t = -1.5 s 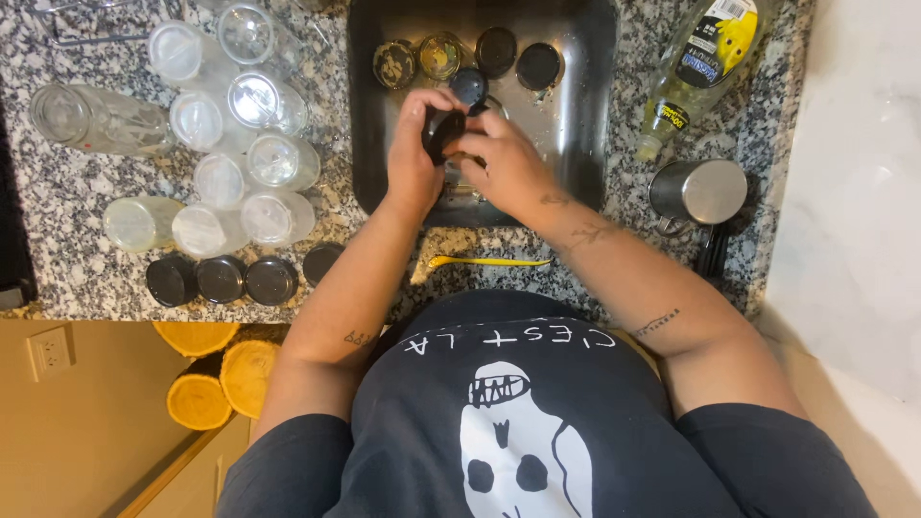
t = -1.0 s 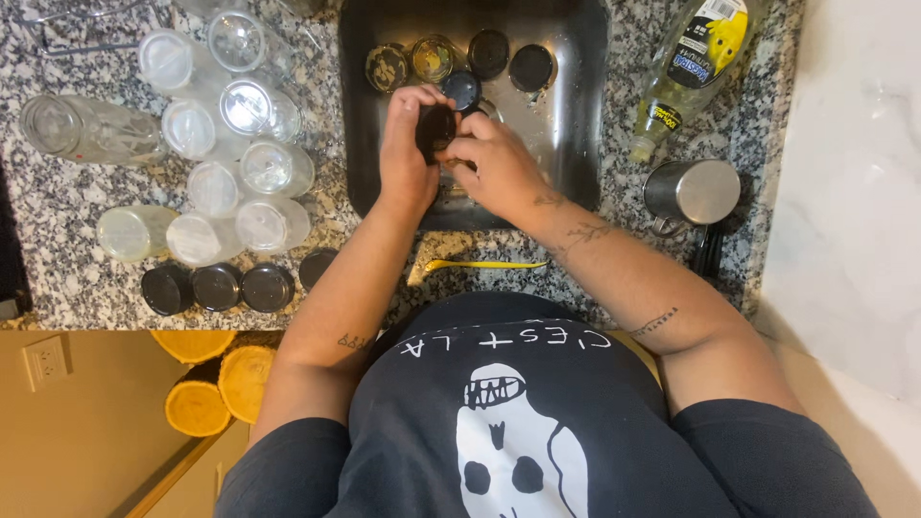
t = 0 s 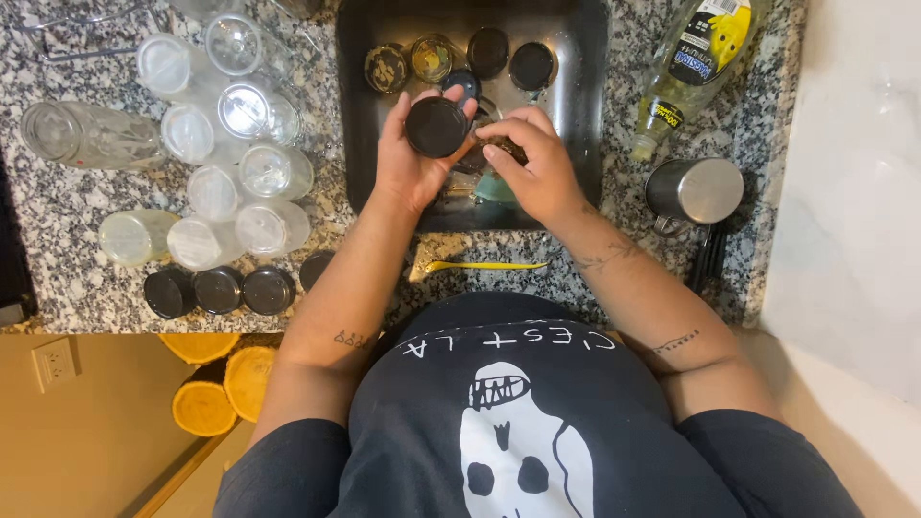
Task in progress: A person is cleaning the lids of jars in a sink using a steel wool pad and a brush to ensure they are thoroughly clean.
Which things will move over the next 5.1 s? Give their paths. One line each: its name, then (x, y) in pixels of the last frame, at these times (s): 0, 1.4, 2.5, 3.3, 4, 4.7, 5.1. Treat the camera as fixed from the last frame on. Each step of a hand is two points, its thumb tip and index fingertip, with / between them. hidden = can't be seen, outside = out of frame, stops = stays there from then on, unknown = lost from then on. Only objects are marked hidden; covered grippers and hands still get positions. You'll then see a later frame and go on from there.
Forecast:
black jar lid: (436, 127) (473, 156) (458, 161) (457, 153) (459, 169) stops
steel wool pad: (502, 150) (511, 120) (493, 146) (490, 157) (492, 158) (490, 154) (480, 175)
left hand: (406, 96)/(436, 97) (490, 173)/(473, 158) (465, 172)/(477, 121) (469, 172)/(478, 122) (469, 176)/(479, 128) (471, 173)/(481, 136) (475, 168)/(486, 136)
right hand: (488, 147)/(479, 131) (501, 120)/(508, 83) (473, 140)/(467, 124) (464, 154)/(462, 150) (462, 155)/(460, 150) (462, 155)/(462, 153) (457, 171)/(455, 164)

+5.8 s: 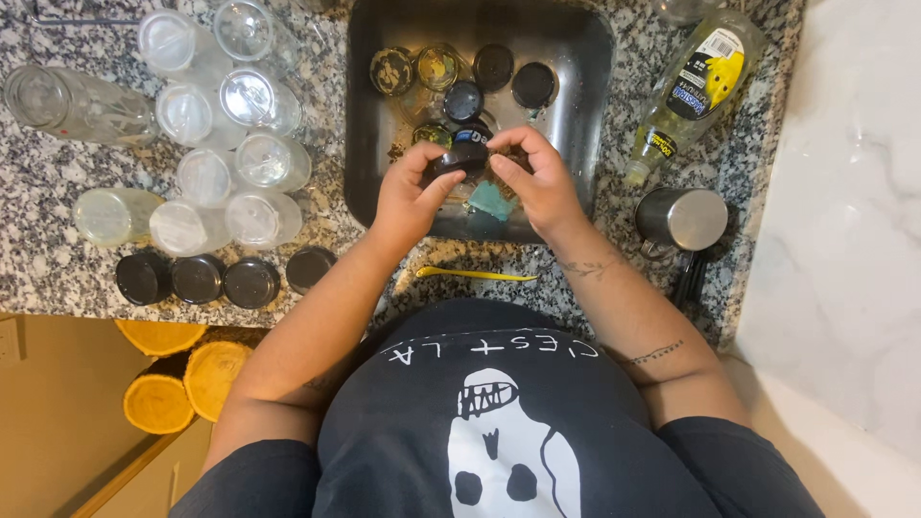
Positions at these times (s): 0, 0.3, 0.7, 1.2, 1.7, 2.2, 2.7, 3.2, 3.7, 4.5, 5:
black jar lid: (459, 160) (451, 172) (451, 174) (460, 178) (457, 172) (461, 162) (460, 164) (448, 169) (444, 178) (448, 177) (465, 165)
steel wool pad: (512, 164) (496, 175) (498, 173) (503, 162) (506, 174) (507, 168) (505, 159) (496, 153) (491, 170) (482, 179) (509, 157)
left hand: (459, 171)/(451, 164) (468, 166)/(464, 169) (465, 170)/(462, 174) (472, 171)/(466, 182) (474, 178)/(468, 157) (471, 169)/(470, 162) (467, 168)/(471, 162) (458, 167)/(460, 163) (461, 168)/(467, 161) stops
right hand: (494, 157)/(489, 146) (471, 162)/(472, 156) (476, 156)/(475, 158) (478, 148)/(483, 149) (481, 179)/(488, 169) (488, 143)/(489, 142) (480, 142)/(481, 142) (466, 143)/(469, 145) (462, 155)/(470, 161) (457, 159)/(465, 163) (479, 143)/(484, 153)

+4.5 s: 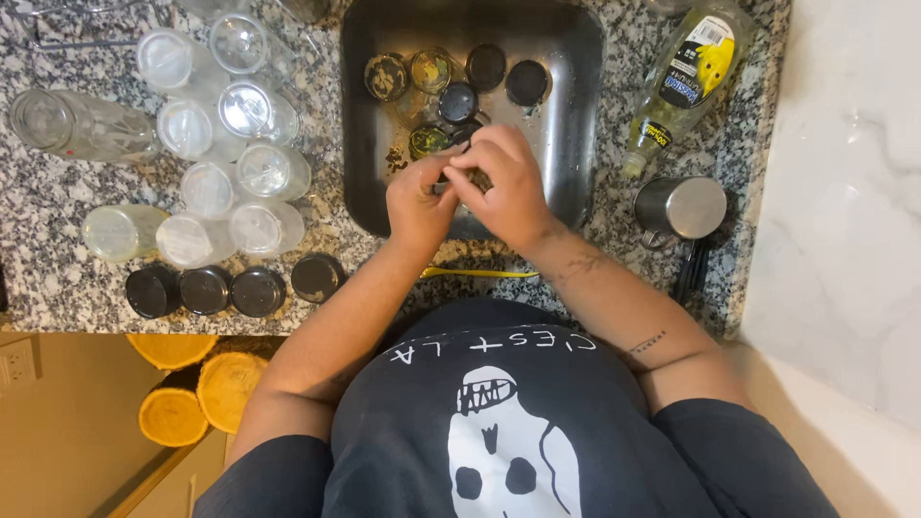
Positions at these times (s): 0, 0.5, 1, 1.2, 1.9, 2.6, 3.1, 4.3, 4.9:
black jar lid: (445, 178) (461, 166) (460, 169) (444, 181) (470, 165) (456, 185) (446, 195) (450, 191) (455, 186)
steel wool pad: (478, 178) (504, 156) (500, 162) (484, 180) (506, 172) (494, 182) (475, 202) (482, 185) (497, 166)
left hand: (459, 165)/(465, 158) (463, 169)/(468, 163) (460, 173)/(467, 174) (458, 174)/(463, 171) (474, 186)/(483, 156) (464, 184)/(478, 156) (455, 184)/(468, 154) (456, 190)/(469, 163) (465, 188)/(474, 162)
right hand: (452, 161)/(461, 164) (474, 144)/(479, 153) (483, 136)/(486, 141) (460, 162)/(465, 162) (501, 137)/(486, 132) (470, 160)/(468, 162) (448, 184)/(448, 180) (458, 170)/(461, 171) (471, 160)/(471, 158)

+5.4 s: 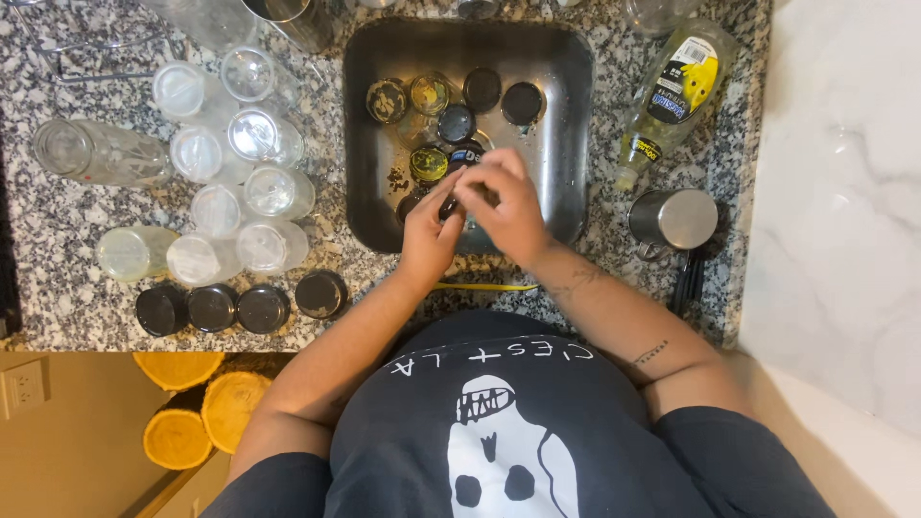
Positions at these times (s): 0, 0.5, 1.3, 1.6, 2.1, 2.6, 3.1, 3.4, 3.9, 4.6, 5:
black jar lid: (449, 206) (450, 216) (450, 203) (451, 203) (462, 201) (456, 182) (449, 183) (454, 192) (457, 188) (464, 199) (467, 207)
steel wool pad: (486, 194) (472, 220) (485, 187) (485, 189) (500, 175) (490, 193) (472, 209) (482, 197) (476, 217) (492, 201) (502, 195)
left hand: (459, 204)/(471, 190) (461, 204)/(470, 190) (465, 205)/(463, 191) (461, 204)/(460, 193) (467, 206)/(461, 185) (435, 183)/(454, 142) (428, 172)/(468, 155) (426, 173)/(472, 159) (427, 173)/(470, 161) (441, 180)/(471, 162) (443, 185)/(470, 173)
right hand: (463, 187)/(462, 185) (452, 202)/(452, 204) (460, 186)/(461, 186) (457, 186)/(457, 191) (476, 171)/(476, 171) (494, 168)/(489, 161) (445, 194)/(450, 193) (448, 188)/(451, 188) (450, 193)/(453, 196) (462, 180)/(460, 181) (462, 183)/(463, 186)

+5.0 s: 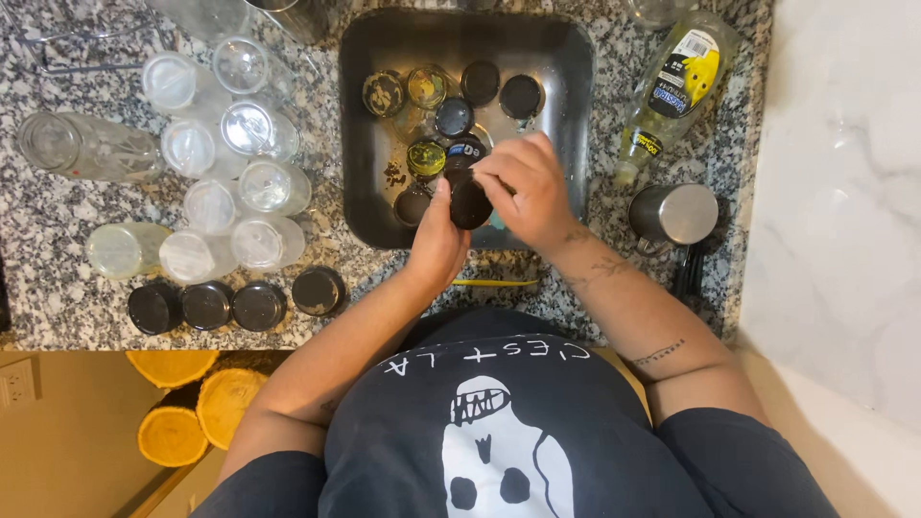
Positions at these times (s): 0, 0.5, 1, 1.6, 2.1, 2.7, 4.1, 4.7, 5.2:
black jar lid: (469, 200) (474, 194) (476, 194) (469, 191) (466, 182) (458, 148) (494, 97) (472, 135) (469, 145)
steel wool pad: (507, 189) (510, 183) (520, 177) (496, 203) (504, 195) hidden (548, 78) (489, 174) (490, 192)
left hand: (445, 178)/(472, 166) (447, 173)/(481, 162) (453, 177)/(480, 166) (440, 166)/(481, 157) (433, 161)/(479, 154) (419, 121)/(480, 115) (465, 72)/(514, 63) (450, 121)/(482, 114) (444, 129)/(482, 113)
right hand: (466, 176)/(467, 180) (473, 174)/(473, 178) (482, 173)/(478, 175) (464, 193)/(461, 193) (468, 193)/(468, 195) (506, 8)/outside (547, 27)/(535, 33) (467, 154)/(458, 142) (461, 180)/(457, 172)

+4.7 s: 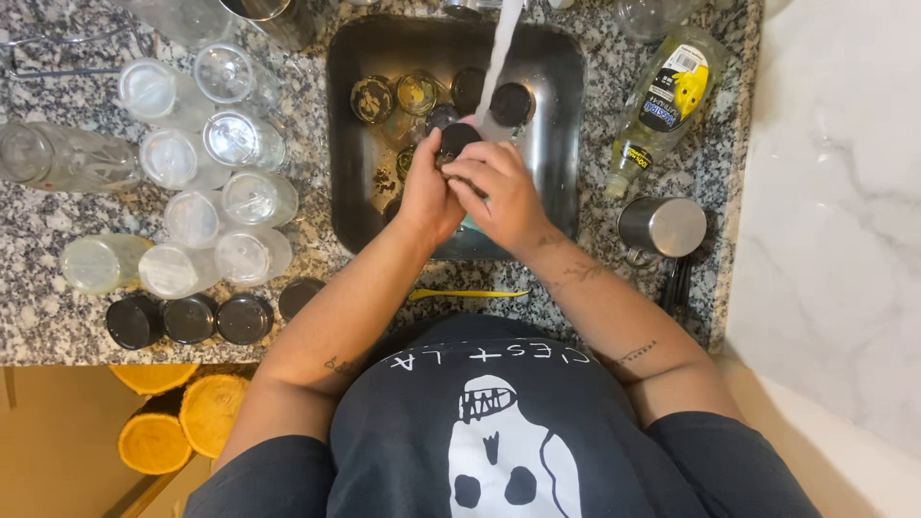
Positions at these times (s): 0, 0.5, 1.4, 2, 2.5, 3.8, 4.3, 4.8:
black jar lid: (459, 148) (456, 159) (464, 174) (451, 150) (468, 125) (461, 148) (449, 153) (461, 158)
steel wool pad: (476, 190) (478, 209) (486, 212) (527, 178) (531, 191) (537, 199) stops
left hand: (437, 134)/(469, 127) (431, 143)/(469, 127) (439, 157)/(481, 140) (418, 129)/(465, 116) (439, 101)/(483, 102) (475, 148)/(472, 129) (471, 171)/(447, 108) (475, 176)/(454, 118)
right hand: (454, 170)/(446, 158) (448, 197)/(444, 189) (462, 197)/(466, 196) (510, 171)/(512, 164) (511, 184)/(516, 176) (521, 196)/(524, 187) stops

